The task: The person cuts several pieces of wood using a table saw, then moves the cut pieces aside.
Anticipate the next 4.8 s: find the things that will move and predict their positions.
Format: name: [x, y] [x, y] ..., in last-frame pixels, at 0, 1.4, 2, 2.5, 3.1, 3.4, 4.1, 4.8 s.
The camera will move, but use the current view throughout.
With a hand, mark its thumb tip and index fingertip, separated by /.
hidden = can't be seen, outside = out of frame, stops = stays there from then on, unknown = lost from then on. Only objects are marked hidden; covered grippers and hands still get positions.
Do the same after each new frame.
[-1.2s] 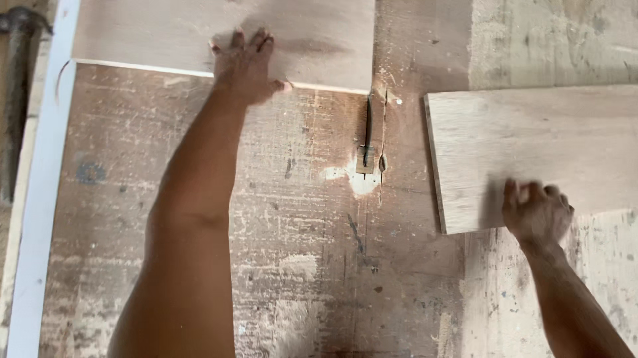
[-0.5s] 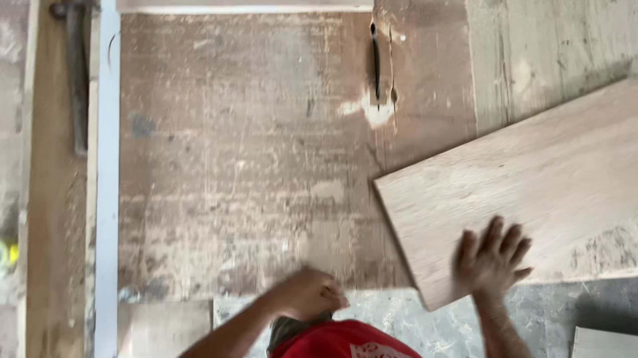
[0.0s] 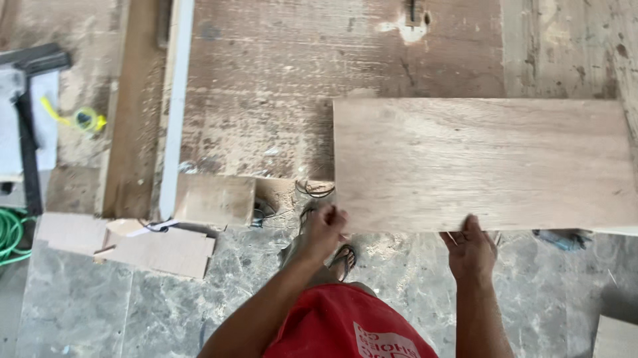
long pale plywood board: [483, 164] [317, 111] [322, 66] [309, 16] outside outside outside outside
left hand: [346, 211]/[343, 218] [259, 177]/[257, 136] [259, 136]/[256, 98] [261, 99]/[257, 61] [263, 56]/[260, 19] [263, 40]/outside [267, 6]/outside outside
right hand: [472, 221]/[471, 221] [315, 179]/[311, 164] [311, 148]/[313, 143] [314, 99]/[315, 83] [313, 57]/[316, 42] [310, 37]/[312, 30] [315, 8]/outside [286, 1]/[289, 6]

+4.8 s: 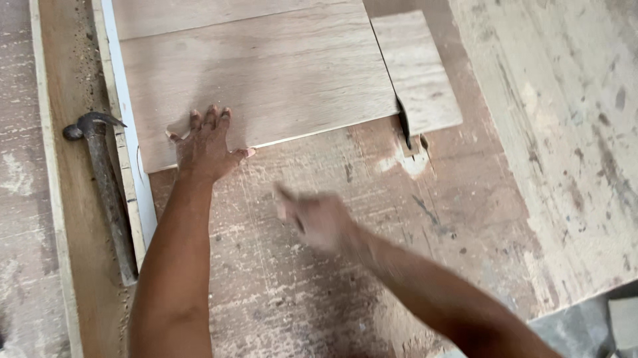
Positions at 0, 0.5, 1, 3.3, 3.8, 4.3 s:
long pale plywood board: [259, 85] [235, 21] [250, 15] hidden hidden hidden
small rectangular plywood offcut: [417, 72] [417, 72] [417, 72] [423, 73] [486, 76] [622, 198]
left hand: [247, 152]/[228, 110] [233, 81]/[209, 44] [182, 151]/[185, 166] unknown

